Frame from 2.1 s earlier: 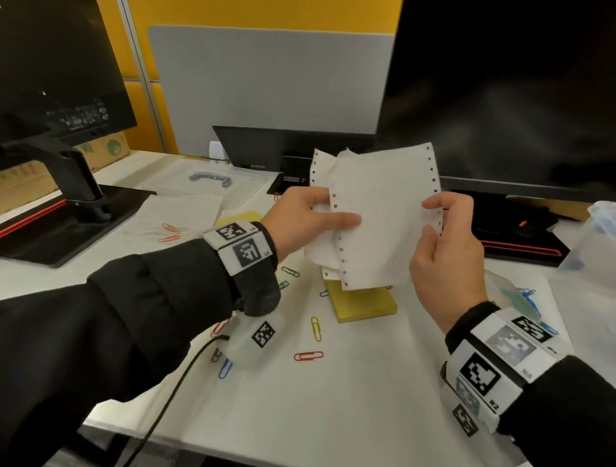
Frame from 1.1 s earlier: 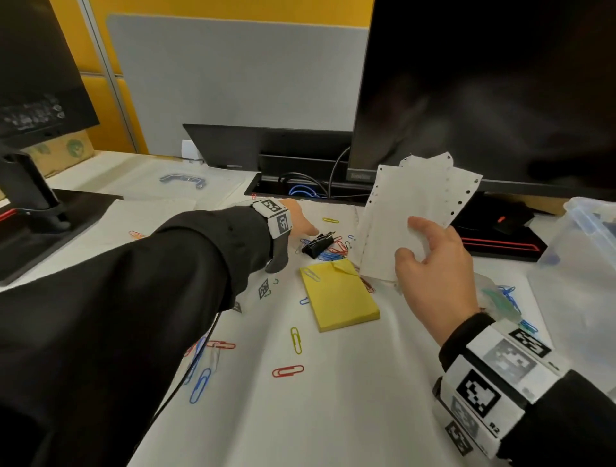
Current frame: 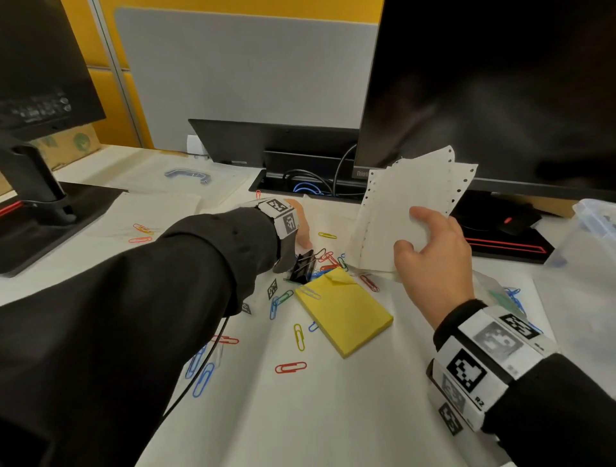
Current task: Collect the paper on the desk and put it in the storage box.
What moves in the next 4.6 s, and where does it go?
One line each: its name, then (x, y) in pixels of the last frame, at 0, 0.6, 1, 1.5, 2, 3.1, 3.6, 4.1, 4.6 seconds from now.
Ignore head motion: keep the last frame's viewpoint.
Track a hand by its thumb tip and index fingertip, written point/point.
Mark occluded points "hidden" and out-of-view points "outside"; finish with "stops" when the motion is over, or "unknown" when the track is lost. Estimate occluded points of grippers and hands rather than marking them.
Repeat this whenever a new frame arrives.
stack of white perforated paper: (409, 212) (398, 208) (371, 209) (353, 205) (352, 204) (352, 209) (351, 206) (341, 208) (354, 204)
white perforated paper sheet: (322, 223) (319, 163) (361, 213) (343, 211) (342, 211) (344, 217) hidden hidden hidden
pair of white perforated sheets: (149, 214) (149, 214) (149, 214) (169, 206) (184, 238) (200, 163) (291, 234) (305, 210) (338, 206)
left hand: (312, 241)/(297, 225) (277, 172)/(292, 150) (265, 215)/(271, 205) (191, 217)/(172, 214) (184, 243)/(157, 214) (192, 146)/(189, 135) (297, 235)/(297, 200) (304, 174)/(302, 168) (324, 176)/(305, 146)
right hand: (407, 237)/(414, 202) (403, 218)/(399, 196) (381, 228)/(407, 175) (369, 224)/(355, 190) (371, 224)/(354, 194) (366, 218)/(360, 196) (378, 195)/(364, 198) (378, 194)/(367, 194) (367, 222)/(403, 176)

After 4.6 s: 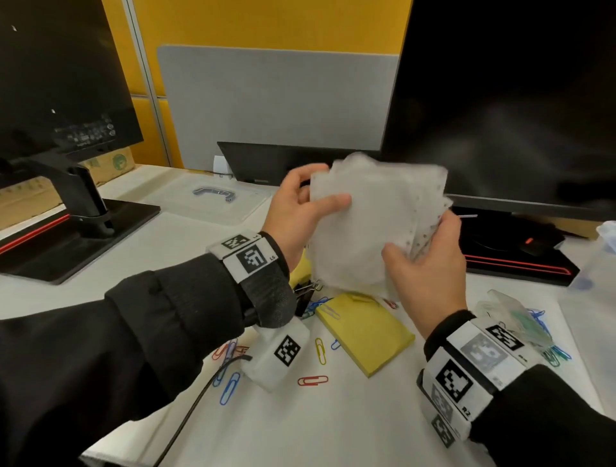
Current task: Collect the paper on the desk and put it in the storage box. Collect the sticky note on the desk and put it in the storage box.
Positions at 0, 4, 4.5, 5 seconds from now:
stack of white perforated paper: (375, 223) outside stops

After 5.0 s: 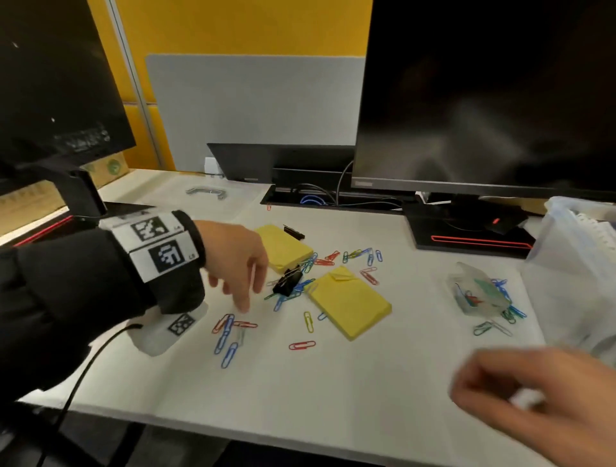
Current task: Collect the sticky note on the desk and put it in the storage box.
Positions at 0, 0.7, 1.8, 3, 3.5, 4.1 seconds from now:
yellow sticky note pad with folded corner: (348, 301) (351, 293) (405, 225) hidden hidden hidden
yellow sticky note pad: (281, 247) (284, 249) (337, 221) hidden hidden hidden

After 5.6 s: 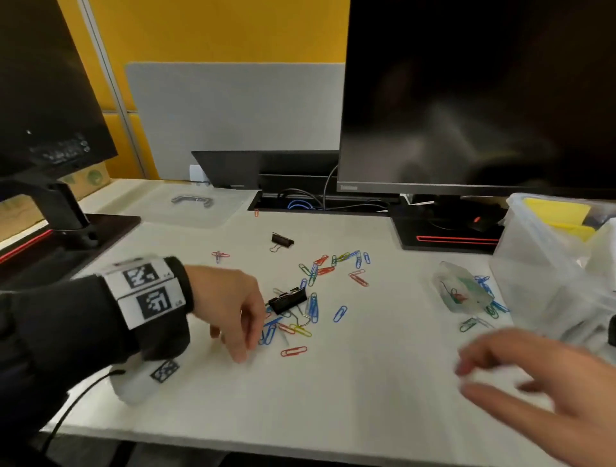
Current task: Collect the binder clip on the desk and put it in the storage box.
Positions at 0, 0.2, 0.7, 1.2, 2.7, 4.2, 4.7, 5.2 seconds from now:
large black binder clip: (287, 300) (287, 300) (299, 295) (336, 272) (337, 268) (348, 227) (373, 290) (377, 305)
small black binder clip: (282, 240) (282, 240) (282, 240) (282, 240) (282, 240) hidden (305, 247) (345, 249)
yellow paper clip: (300, 330) (302, 330) (315, 331) stops

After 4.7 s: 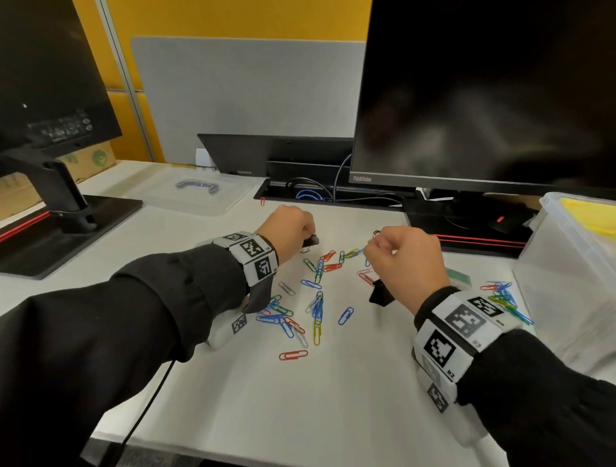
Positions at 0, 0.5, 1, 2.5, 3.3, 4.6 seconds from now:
large black binder clip: (382, 294) (386, 309) (387, 321) (394, 313) (354, 297) hidden
small black binder clip: (310, 241) (354, 248) (336, 258) (345, 228) (337, 286) hidden
left hand: (308, 225)/(312, 224) (352, 229)/(360, 229) (354, 223)/(345, 228) (354, 234)/(361, 215) (350, 262)/(346, 260) unknown
right hand: (372, 242)/(391, 259) (338, 250)/(351, 253) (331, 264)/(329, 270) (353, 237)/(357, 247) (356, 262)/(350, 258) unknown

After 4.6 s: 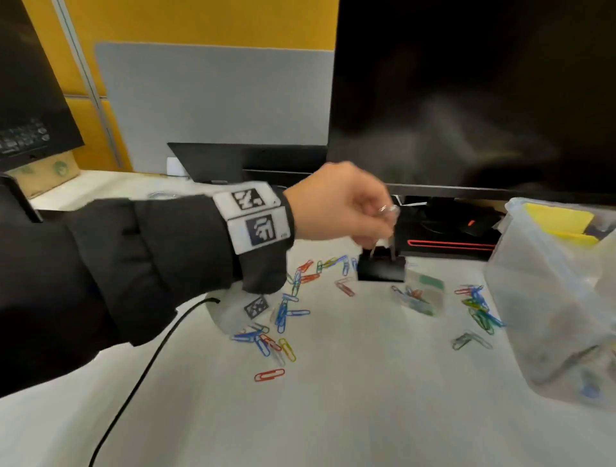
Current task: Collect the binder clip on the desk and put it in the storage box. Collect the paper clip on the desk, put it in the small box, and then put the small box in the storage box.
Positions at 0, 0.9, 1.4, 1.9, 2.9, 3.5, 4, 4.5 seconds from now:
small clear plastic box: (422, 292) (422, 292) (422, 292) (422, 292) (422, 292) (422, 292) (422, 292) (373, 281)
red paper clip: (269, 375) hidden hidden hidden hidden (312, 347) stops
yellow paper clip: (287, 350) hidden hidden hidden hidden (315, 330) stops
bunch of green and silver paper clips: (471, 341) (471, 341) (471, 341) (471, 341) hidden (434, 324) (363, 327) (363, 327)
bunch of red, yellow and silver paper clips: (149, 280) (149, 280) (149, 280) (149, 280) (149, 280) (159, 287) (167, 292) (250, 302)

